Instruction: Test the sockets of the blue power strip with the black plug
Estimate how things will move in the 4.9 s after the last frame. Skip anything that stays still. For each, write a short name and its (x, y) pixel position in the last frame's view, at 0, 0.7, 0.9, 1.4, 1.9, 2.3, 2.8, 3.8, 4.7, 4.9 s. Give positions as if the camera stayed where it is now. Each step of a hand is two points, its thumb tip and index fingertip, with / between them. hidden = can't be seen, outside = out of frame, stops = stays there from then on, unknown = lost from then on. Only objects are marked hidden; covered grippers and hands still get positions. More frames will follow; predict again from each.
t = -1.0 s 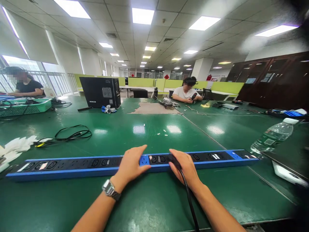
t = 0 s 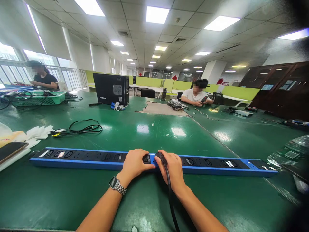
black plug with cord: (161, 157) (160, 161) (186, 160) (187, 162) (160, 160) (158, 159) (184, 159) (173, 158) (162, 161) (180, 158)
left hand: (155, 167)/(149, 155) (159, 160)/(167, 154) (180, 160)/(187, 154) (178, 171)/(176, 148) (156, 167)/(152, 155) (156, 168)/(159, 151) (179, 160)/(186, 153) (155, 163)/(156, 150) (161, 161)/(168, 154) (179, 159)/(182, 151)
right hand: (156, 158)/(157, 153) (196, 158)/(194, 155) (197, 159)/(194, 155) (185, 165)/(183, 152) (160, 160)/(159, 154) (161, 166)/(159, 151) (186, 168)/(188, 156) (171, 161)/(170, 153) (182, 167)/(186, 155) (189, 171)/(190, 158)

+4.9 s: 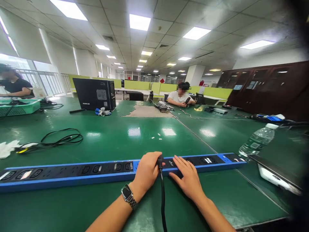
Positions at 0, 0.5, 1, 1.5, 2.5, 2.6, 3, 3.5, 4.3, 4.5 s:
black plug with cord: (160, 162) (170, 165) (168, 163) (140, 165) (171, 163) (170, 163) (168, 164) (141, 165) (159, 164) (167, 164)
left hand: (159, 163)/(162, 154) (167, 165)/(171, 159) (122, 178)/(125, 162) (123, 180)/(124, 162) (166, 165)/(170, 158) (166, 165)/(169, 158) (150, 179)/(151, 158) (127, 177)/(127, 161) (157, 165)/(161, 156) (166, 164)/(170, 157)
right hand: (171, 173)/(172, 159) (170, 172)/(171, 158) (164, 164)/(159, 156) (138, 164)/(136, 158) (175, 168)/(173, 158) (174, 168)/(173, 159) (166, 168)/(163, 158) (137, 165)/(136, 159) (171, 168)/(172, 157) (171, 168)/(172, 157)

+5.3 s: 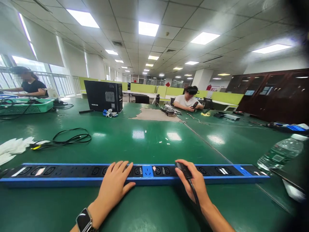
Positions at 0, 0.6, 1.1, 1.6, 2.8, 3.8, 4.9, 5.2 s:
black plug with cord: (182, 169) (148, 173) (151, 172) (173, 169) (170, 169) (151, 172) (180, 171) (157, 169)
left hand: (130, 180)/(132, 164) (133, 181)/(134, 163) (146, 173)/(154, 165) (170, 171)/(176, 164) (128, 181)/(130, 166) (146, 172)/(155, 165) (137, 180)/(138, 163) (131, 181)/(134, 164)
right hand: (176, 169)/(176, 163) (144, 171)/(145, 165) (181, 187)/(183, 170) (181, 189)/(184, 169) (168, 172)/(166, 163) (186, 181)/(192, 167) (177, 173)/(175, 165) (155, 171)/(154, 164)

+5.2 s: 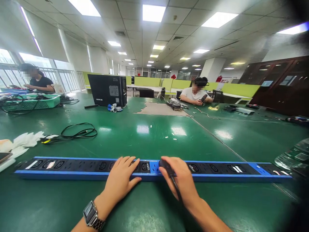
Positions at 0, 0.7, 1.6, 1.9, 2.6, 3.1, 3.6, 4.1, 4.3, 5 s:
black plug with cord: (166, 166) (159, 172) (191, 166) (192, 167) (168, 168) (159, 171) (184, 169) (191, 169) (192, 169) (158, 167)
left hand: (138, 177)/(140, 161) (154, 174)/(164, 164) (187, 169)/(192, 162) (186, 170)/(191, 158) (141, 177)/(145, 161) (154, 175)/(164, 162) (179, 168)/(189, 162) (188, 174)/(189, 162) (177, 180)/(178, 159) (150, 173)/(158, 160)
right hand: (163, 168)/(162, 161) (176, 190)/(178, 170) (203, 184)/(207, 166) (190, 174)/(188, 160) (165, 169)/(164, 161) (169, 179)/(173, 159) (192, 179)/(198, 163) (187, 174)/(184, 158) (188, 169)/(185, 160) (156, 172)/(154, 160)

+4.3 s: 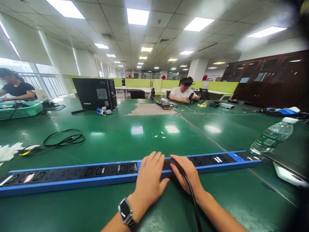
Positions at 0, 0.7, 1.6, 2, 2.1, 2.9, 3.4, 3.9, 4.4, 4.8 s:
black plug with cord: (176, 164) (144, 166) (179, 164) (175, 162) (177, 160) (143, 167) (173, 163) (176, 161) (113, 168) (112, 170)
left hand: (162, 176)/(163, 155) (136, 173)/(143, 159) (172, 164)/(178, 157) (147, 175)/(150, 158) (127, 177)/(128, 161) (139, 170)/(147, 161) (171, 165)/(177, 157) (134, 174)/(133, 156) (103, 179)/(103, 164) (110, 180)/(115, 161)
right hand: (173, 164)/(169, 155) (143, 171)/(140, 159) (174, 169)/(175, 154) (173, 163)/(172, 156) (171, 161)/(171, 155) (173, 173)/(179, 157) (179, 174)/(182, 158) (174, 163)/(172, 156) (109, 167)/(110, 164) (121, 181)/(121, 161)

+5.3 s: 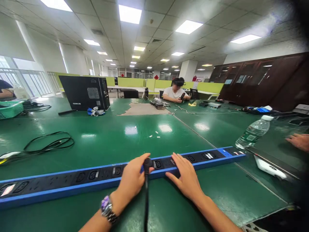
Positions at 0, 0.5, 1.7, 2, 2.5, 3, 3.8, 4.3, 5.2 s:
black plug with cord: (148, 164) (171, 162) (115, 173) (106, 174) (105, 174) (168, 160) (171, 161) (105, 176) (149, 161)
left hand: (149, 167)/(149, 156) (171, 164)/(171, 160) (94, 186)/(91, 167) (94, 187)/(91, 167) (104, 176)/(107, 167) (168, 163)/(171, 156) (98, 174)/(98, 167) (80, 182)/(83, 170) (150, 163)/(150, 154)
right hand: (167, 172)/(170, 155) (179, 170)/(176, 156) (111, 174)/(114, 169) (103, 173)/(105, 172) (154, 166)/(158, 155) (173, 173)/(170, 152) (165, 162)/(165, 155) (100, 173)/(102, 167) (169, 169)/(171, 156)

